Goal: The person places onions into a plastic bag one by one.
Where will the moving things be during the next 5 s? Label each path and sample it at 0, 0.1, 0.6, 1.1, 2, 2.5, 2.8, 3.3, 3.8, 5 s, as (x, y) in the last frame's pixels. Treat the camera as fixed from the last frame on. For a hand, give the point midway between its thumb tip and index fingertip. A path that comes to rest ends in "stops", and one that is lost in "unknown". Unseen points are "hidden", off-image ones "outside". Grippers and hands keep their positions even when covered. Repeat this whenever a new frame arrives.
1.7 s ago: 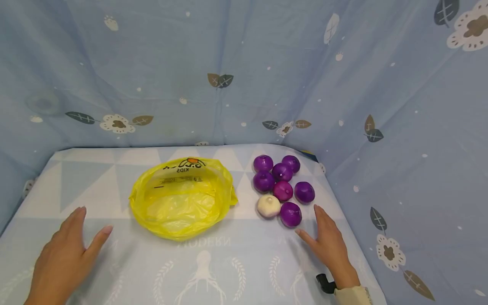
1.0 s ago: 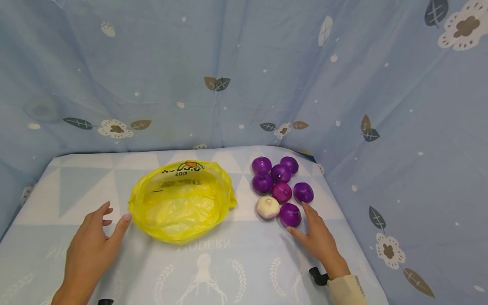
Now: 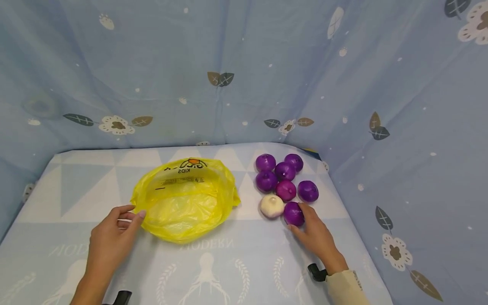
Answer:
yellow plastic bag: (185, 202) (185, 202) (186, 201) (186, 201) (187, 200) (188, 201) (188, 200) (186, 200) (186, 200) (187, 214)
purple onion: (294, 213) (293, 213) (295, 214) (298, 210) (279, 193) (267, 190) (253, 187) (229, 189) (209, 194) (167, 193)
left hand: (135, 210) (137, 211) (137, 214) (139, 212) (142, 212) (143, 213) stops
right hand: (292, 216) (293, 215) (294, 214) (297, 211) (278, 196) (265, 192) (253, 189) (228, 191) (206, 196) (167, 193)

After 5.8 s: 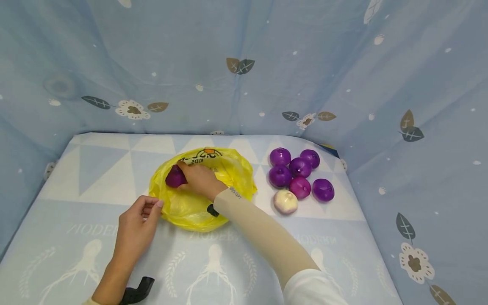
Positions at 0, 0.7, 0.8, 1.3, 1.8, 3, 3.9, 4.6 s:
yellow plastic bag: (197, 203) (192, 205) (193, 205) (193, 204) (195, 204) (196, 204) (198, 192) (201, 192)
right hand: (174, 175) (178, 179) (179, 180) (180, 185) (180, 187) (182, 185) (201, 187) (258, 196)

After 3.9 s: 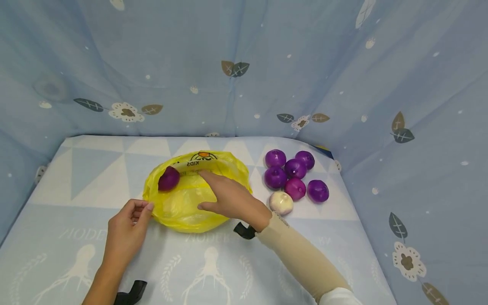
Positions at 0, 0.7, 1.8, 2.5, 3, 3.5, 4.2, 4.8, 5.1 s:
right hand: (197, 190) (254, 197) (281, 203) (277, 203) (277, 203) (277, 202) (278, 202) (280, 202) (281, 198)

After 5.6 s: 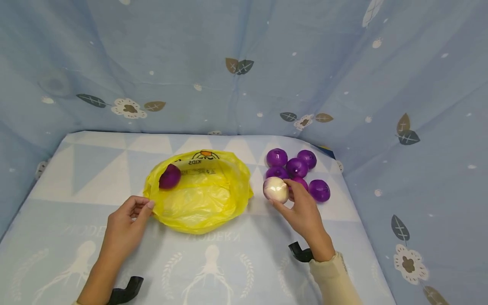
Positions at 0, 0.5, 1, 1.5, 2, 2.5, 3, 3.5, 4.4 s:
white peeled onion: (276, 190) (256, 181) (227, 174) (200, 180) (188, 177) (190, 172) (191, 171) stops
right hand: (275, 193) (255, 185) (226, 176) (199, 181) (188, 178) (190, 173) stops

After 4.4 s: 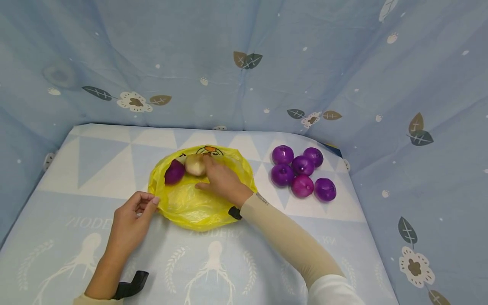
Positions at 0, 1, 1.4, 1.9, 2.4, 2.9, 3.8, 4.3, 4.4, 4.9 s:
right hand: (196, 171) (245, 191) (286, 194) (320, 193) (325, 190) (324, 191) (320, 189) (320, 189) (319, 188) (325, 186)

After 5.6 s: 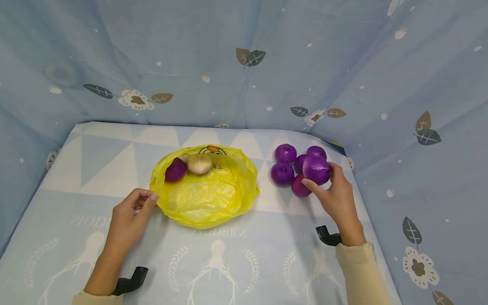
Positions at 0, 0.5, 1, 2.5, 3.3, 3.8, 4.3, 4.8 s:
purple onion: (316, 170) (286, 171) (241, 171) (222, 164) stops
right hand: (314, 172) (285, 174) (240, 174) (223, 166) (222, 168) (228, 167) (227, 172) (229, 178)

